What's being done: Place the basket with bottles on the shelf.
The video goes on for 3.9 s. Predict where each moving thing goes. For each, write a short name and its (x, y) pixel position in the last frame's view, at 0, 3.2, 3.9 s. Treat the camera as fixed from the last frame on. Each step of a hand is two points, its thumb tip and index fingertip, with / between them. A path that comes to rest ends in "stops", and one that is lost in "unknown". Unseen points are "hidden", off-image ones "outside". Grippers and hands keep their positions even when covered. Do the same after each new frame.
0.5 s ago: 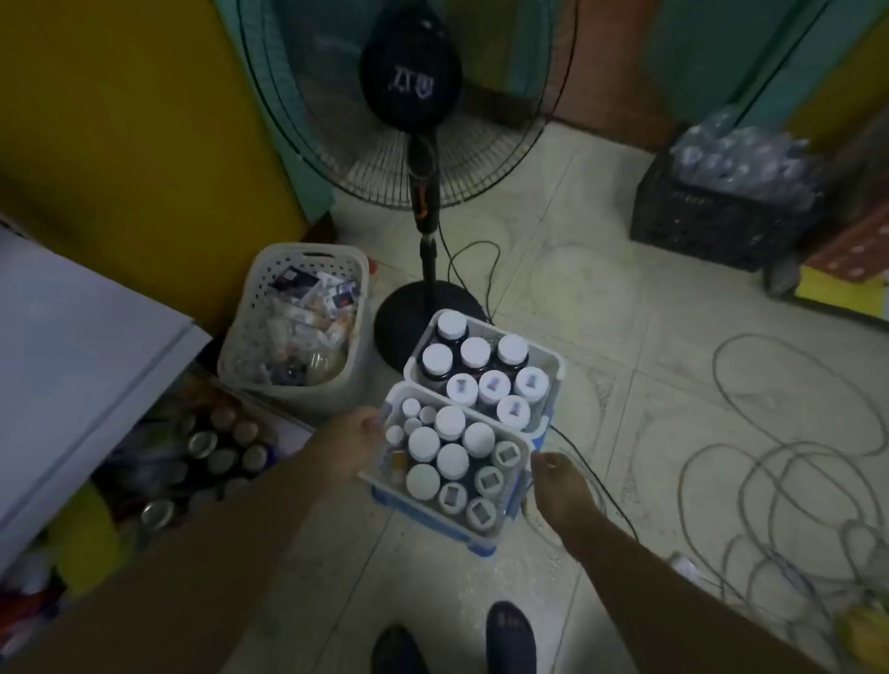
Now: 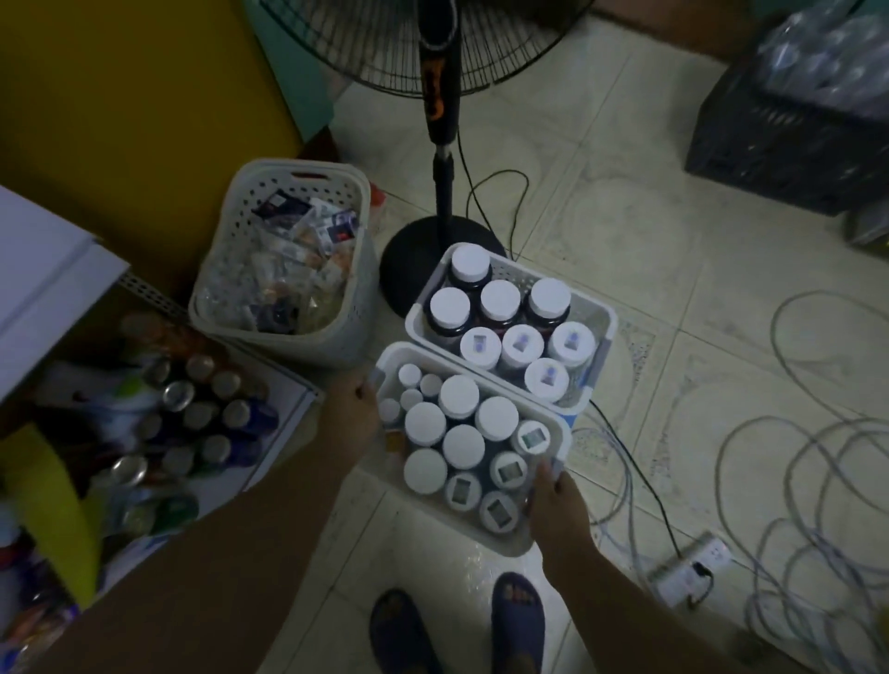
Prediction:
white basket of assorted white bottles: (461, 447) outside outside
left hand: (369, 379)/(368, 403) (328, 267)/(312, 198) (437, 266)/(437, 283)
right hand: (541, 457)/(530, 458) (532, 307)/(544, 221) (580, 334)/(590, 347)

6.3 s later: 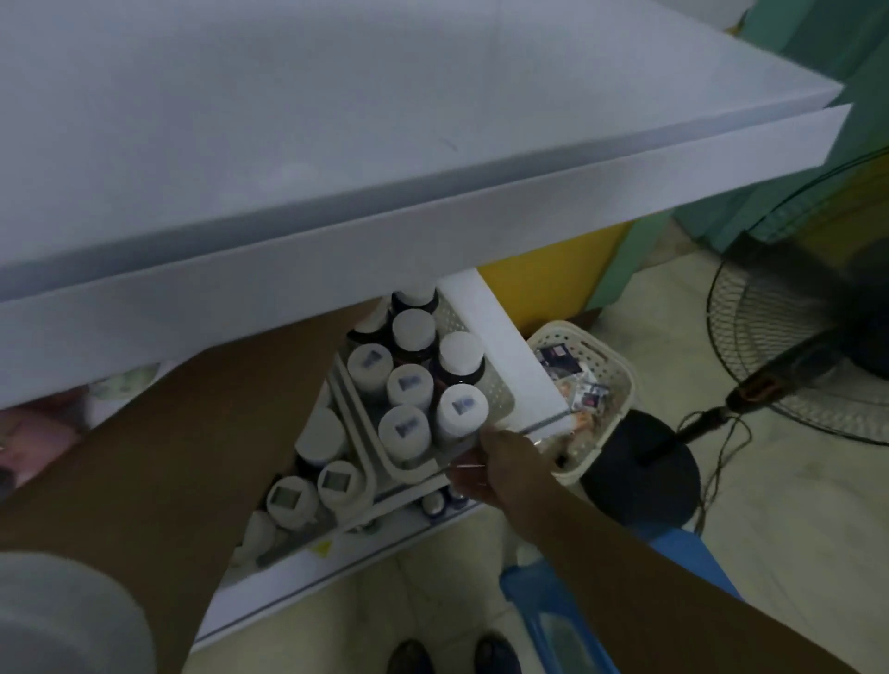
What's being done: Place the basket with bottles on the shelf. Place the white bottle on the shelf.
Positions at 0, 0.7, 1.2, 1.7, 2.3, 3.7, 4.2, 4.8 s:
white bottle with blue logo: (404, 434) (400, 415) (402, 409) hidden hidden hidden hidden hidden
white bottle with blue logo: (461, 414) (445, 392) (462, 381) hidden hidden hidden hidden hidden
right hand: (481, 431)/(461, 446) (429, 407)/(458, 368) (444, 408)/(455, 351) unknown

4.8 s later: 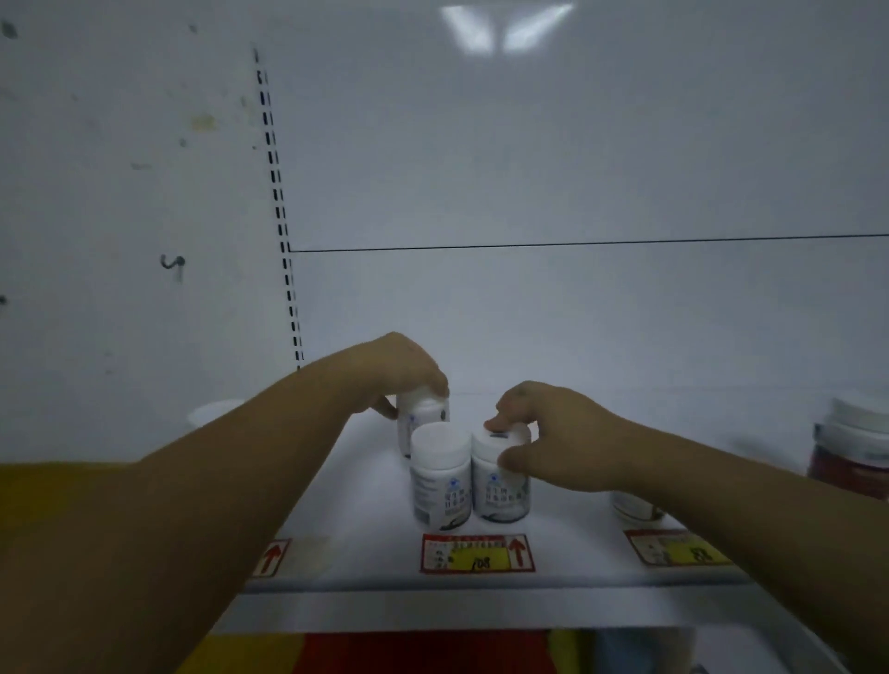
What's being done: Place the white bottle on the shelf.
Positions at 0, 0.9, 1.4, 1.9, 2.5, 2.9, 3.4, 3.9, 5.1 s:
white bottle with blue logo: (421, 414) hidden hidden hidden hidden hidden hidden hidden (439, 420)
white bottle with blue logo: outside outside outside outside outside outside outside outside (495, 364)
white bottle with blue logo: outside outside outside outside outside outside outside outside (555, 356)
left hand: (449, 393)/(442, 380) (631, 361)/(591, 330) outside outside outside outside outside outside (505, 324)/(492, 305)
right hand: (493, 447)/(477, 417) (710, 424)/(696, 357) outside outside outside unknown

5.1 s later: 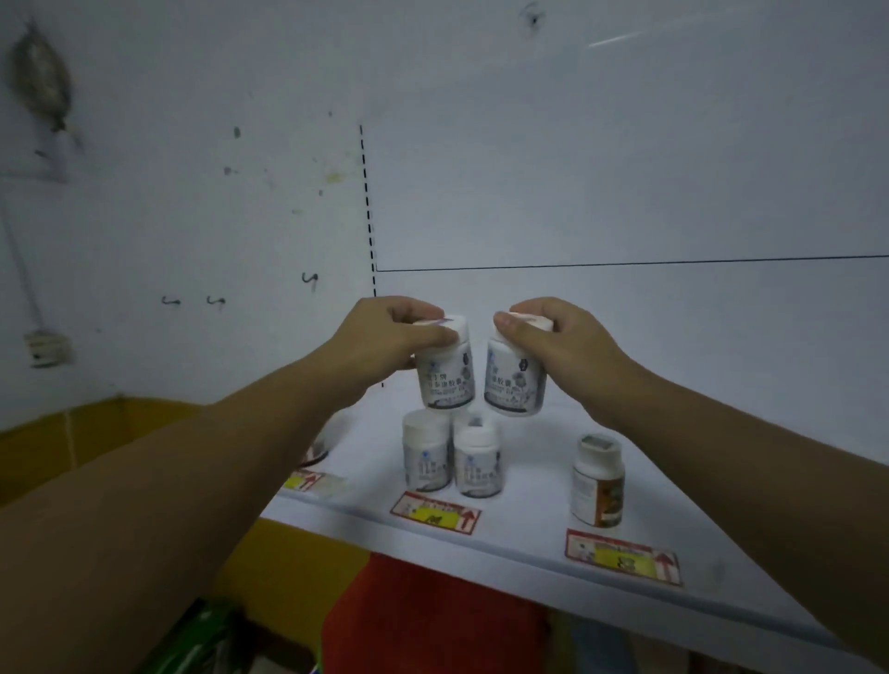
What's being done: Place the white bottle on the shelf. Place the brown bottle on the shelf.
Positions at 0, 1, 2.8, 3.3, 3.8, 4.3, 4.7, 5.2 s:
white bottle with blue logo: (444, 363) (450, 392) hidden hidden hidden hidden hidden hidden
white bottle with blue logo: (517, 364) (484, 409) hidden hidden hidden hidden (490, 417) (490, 417)
left hand: (450, 332)/(446, 318) (466, 391)/(471, 387) outside unknown
right hand: (499, 310)/(503, 310) (459, 399)/(479, 395) outside unknown

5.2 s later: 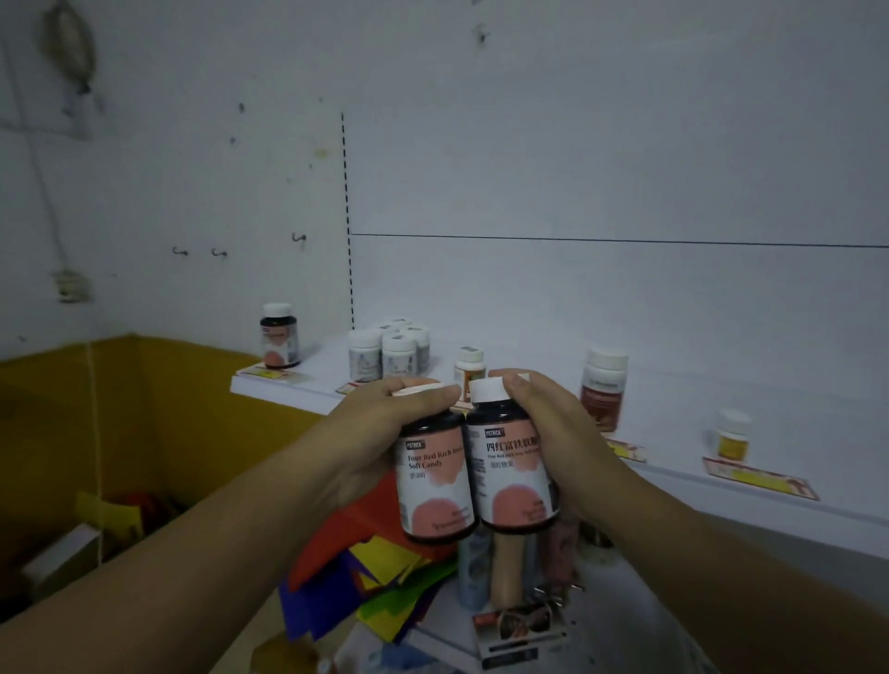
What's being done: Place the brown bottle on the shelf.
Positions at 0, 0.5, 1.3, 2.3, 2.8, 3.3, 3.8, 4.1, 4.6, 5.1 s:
brown bottle with pink label: (432, 466) (331, 371) (249, 256) (307, 308) stops
brown bottle with pink label: (510, 454) (386, 365) (305, 322) (302, 338) stops
brown bottle with pink label: (820, 616) (820, 616) (820, 616) (820, 616) (820, 616) (820, 616) (820, 616) (820, 616) (836, 625) (815, 632)
left hand: (459, 401)/(464, 402) (347, 314)/(355, 317) (253, 217)/(247, 217) (318, 311)/(318, 314) (346, 269)/(360, 255) (588, 345)/(619, 305) outside outside (866, 657)/(860, 648) (850, 638)/(811, 602)
right hand: (503, 376)/(480, 382) (362, 307)/(366, 317) (279, 295)/(301, 293) (286, 311)/(300, 312) (357, 294)/(387, 272) (570, 429)/(634, 379) outside outside outside (859, 617)/outside

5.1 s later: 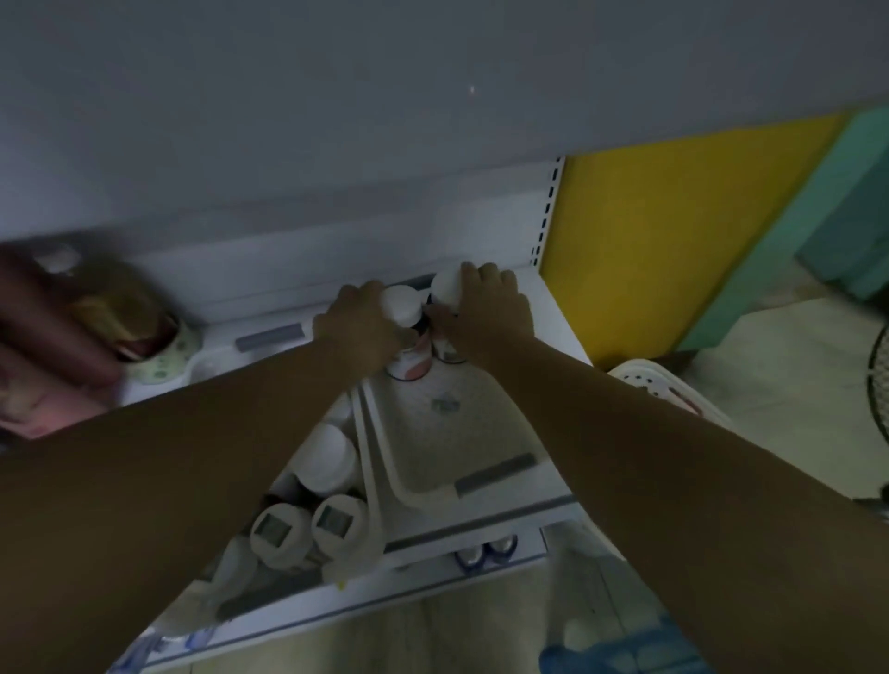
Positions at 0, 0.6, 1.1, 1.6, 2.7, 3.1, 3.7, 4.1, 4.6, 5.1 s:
brown bottle with pink label: (406, 333) (359, 357) hidden hidden hidden hidden hidden hidden hidden hidden
left hand: (419, 331)/(390, 305) (383, 297)/(335, 277) unknown

